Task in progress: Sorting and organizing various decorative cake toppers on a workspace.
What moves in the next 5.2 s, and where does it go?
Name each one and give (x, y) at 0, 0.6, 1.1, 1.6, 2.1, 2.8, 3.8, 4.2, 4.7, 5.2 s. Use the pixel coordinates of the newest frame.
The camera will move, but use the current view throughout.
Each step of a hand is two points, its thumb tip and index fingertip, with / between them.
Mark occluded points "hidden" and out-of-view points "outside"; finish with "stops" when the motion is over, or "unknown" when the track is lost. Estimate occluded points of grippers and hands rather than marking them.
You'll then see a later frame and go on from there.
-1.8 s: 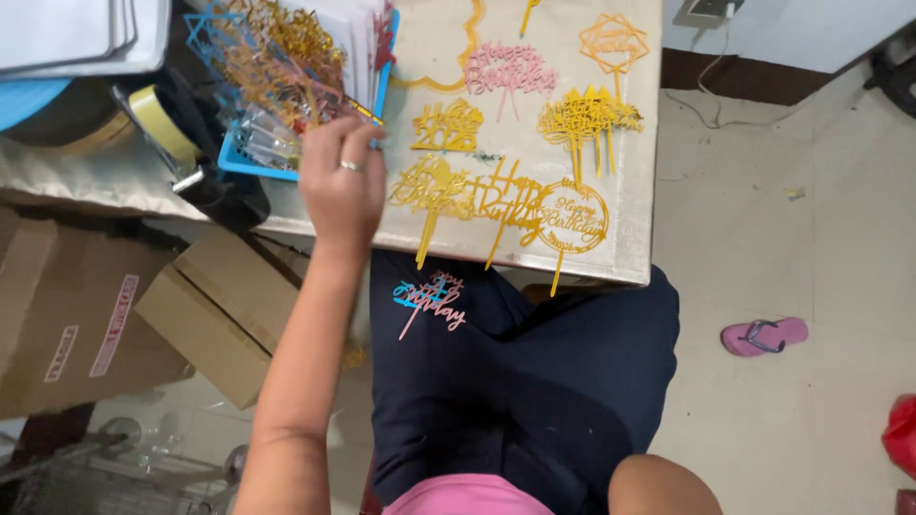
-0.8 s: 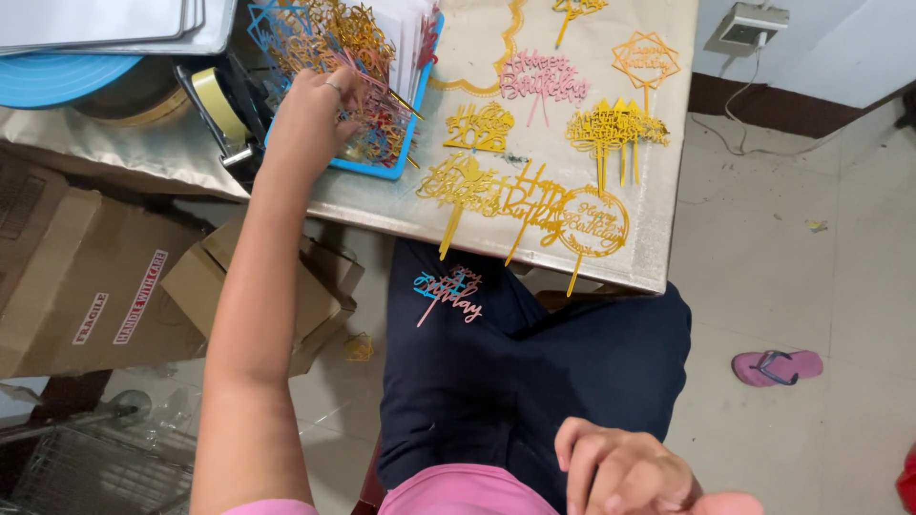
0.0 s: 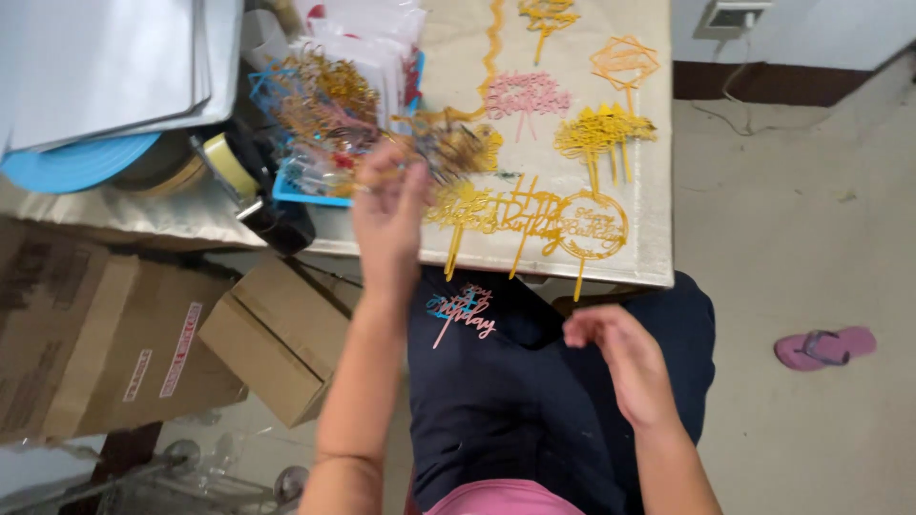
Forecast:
gold Happy Baptism cake topper: (437, 147) (597, 225) (560, 241) (546, 250) (506, 241) (452, 204) stops
mirrored gold Merry Christmas cake topper: (458, 147) (628, 239) (615, 246) (646, 248) (656, 238) (637, 240) (636, 240) (633, 241) (587, 259) (559, 256)
left hand: (421, 172)/(405, 160) (523, 252)/(513, 220) (543, 264)/(546, 252) (534, 263)/(536, 248) (512, 241)/(508, 231) (465, 234)/(442, 212) (428, 220)/(421, 243) (469, 244)/(470, 256) (570, 283)/(574, 283) (531, 258)/(536, 276)
right hand: (617, 321)/(579, 317) (634, 261)/(634, 250) (630, 259)/(633, 252) (666, 249)/(659, 252) (679, 244)/(672, 246) (661, 245)/(658, 244) (657, 247)/(658, 244) (652, 247)/(654, 243) (611, 256)/(610, 256) (606, 266)/(591, 256)

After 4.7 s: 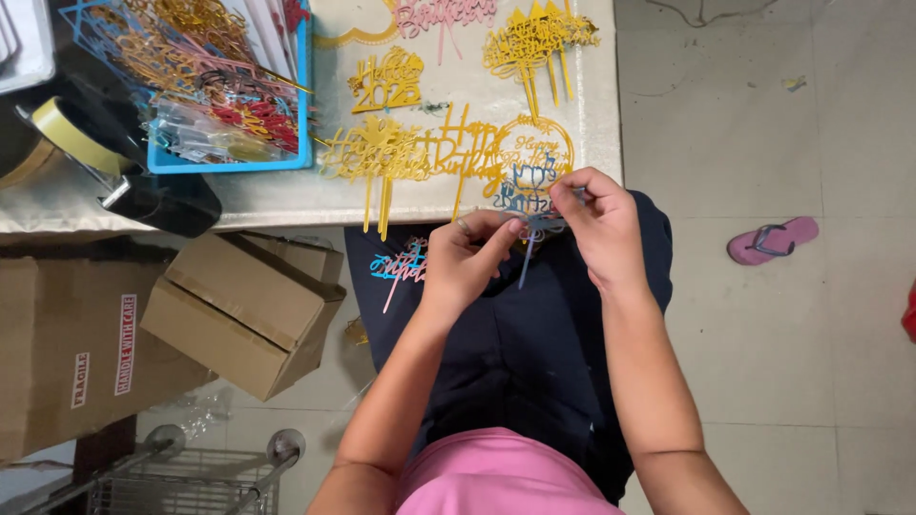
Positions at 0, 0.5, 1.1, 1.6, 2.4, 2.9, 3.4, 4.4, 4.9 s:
mirrored gold Merry Christmas cake topper: (532, 196) (500, 198) (480, 195) (547, 142) (544, 34) stops
bunch of assorted cake toppers: hidden hidden hidden hidden hidden hidden hidden (238, 82) (189, 73)
left hand: (516, 227)/(522, 225) (470, 205)/(478, 225) (496, 224)/(496, 255) (448, 224)/(477, 219) (433, 228)/(448, 217) (251, 196)/(254, 181) (244, 120)/(210, 63) (243, 121)/(244, 89) (154, 84)/(147, 57)
right hand: (557, 189)/(557, 189) (552, 203)/(536, 193) (522, 212)/(519, 211) (586, 138)/(583, 140) (602, 62)/(614, 42) (601, 74)/(607, 64) (603, 76)/(602, 69) stops

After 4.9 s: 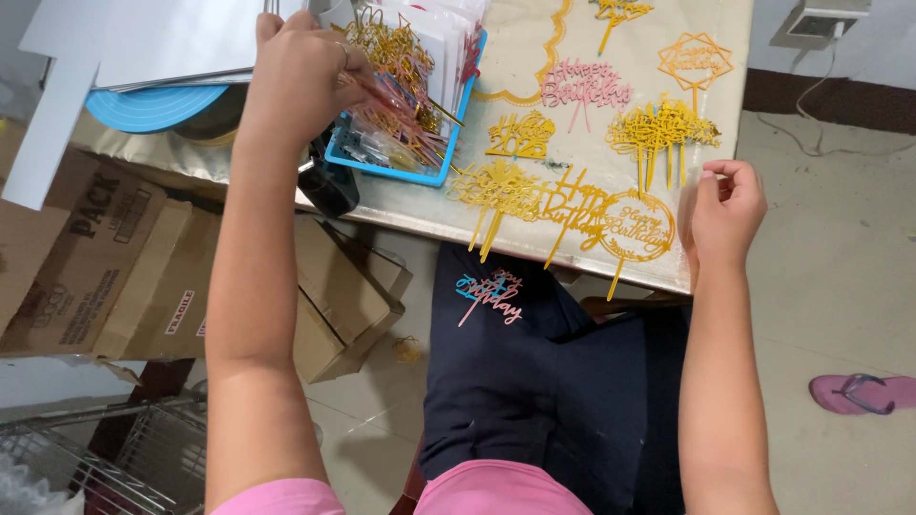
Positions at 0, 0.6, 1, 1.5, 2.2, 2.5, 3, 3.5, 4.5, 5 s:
red and gold Happy New Year cake topper: hidden (570, 154) (637, 189) (632, 194) (655, 199) (764, 202) (765, 211) (743, 208) (677, 179) (539, 87)
bunch of assorted cake toppers: (379, 93) (534, 152) (604, 197) (595, 215) (574, 171) (559, 166) (547, 162) (524, 160) (495, 170) (490, 163)
left hand: (353, 95)/(358, 76) (508, 162)/(484, 137) (593, 202)/(597, 190) (593, 211)/(585, 210) (559, 182)/(569, 169) (544, 179)/(557, 171) (531, 174)/(547, 167) (508, 167)/(528, 164) (493, 170)/(504, 182) (484, 173)/(496, 177)
right hand: (709, 175)/(708, 171) (719, 177)/(719, 174) (724, 209)/(691, 202) (642, 240)/(652, 225) (667, 246)/(694, 224) (727, 242)/(732, 236) (723, 248)/(728, 239) (703, 248)/(766, 232) (688, 202)/(702, 201) (544, 100)/(537, 101)

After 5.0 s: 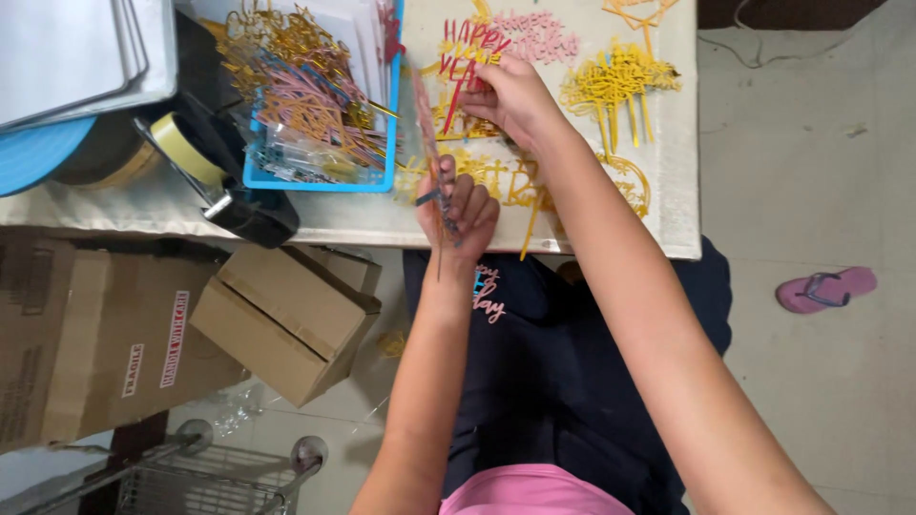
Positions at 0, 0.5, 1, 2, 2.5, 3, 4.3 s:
red and gold Happy New Year cake topper: (471, 53) (448, 22) (445, 65) (439, 78) stops
bunch of assorted cake toppers: (434, 157) (436, 154) (441, 155) (541, 156) (551, 171) (483, 146) (471, 147)
pale pink lettered cake topper: hidden hidden hidden (532, 104) (567, 107) (676, 63) (644, 40)
left hand: (428, 169)/(444, 173) (436, 166)/(447, 169) (437, 165)/(452, 161) (533, 177)/(531, 145) (538, 195)/(540, 159) (482, 160)/(486, 137) (473, 162)/(475, 142)
right hand: (479, 66)/(471, 67) (453, 34)/(461, 26) (447, 77)/(471, 48) (679, 154)/(604, 162) (593, 97)/(581, 101) (721, 58)/(708, 63) (679, 41)/(677, 39)

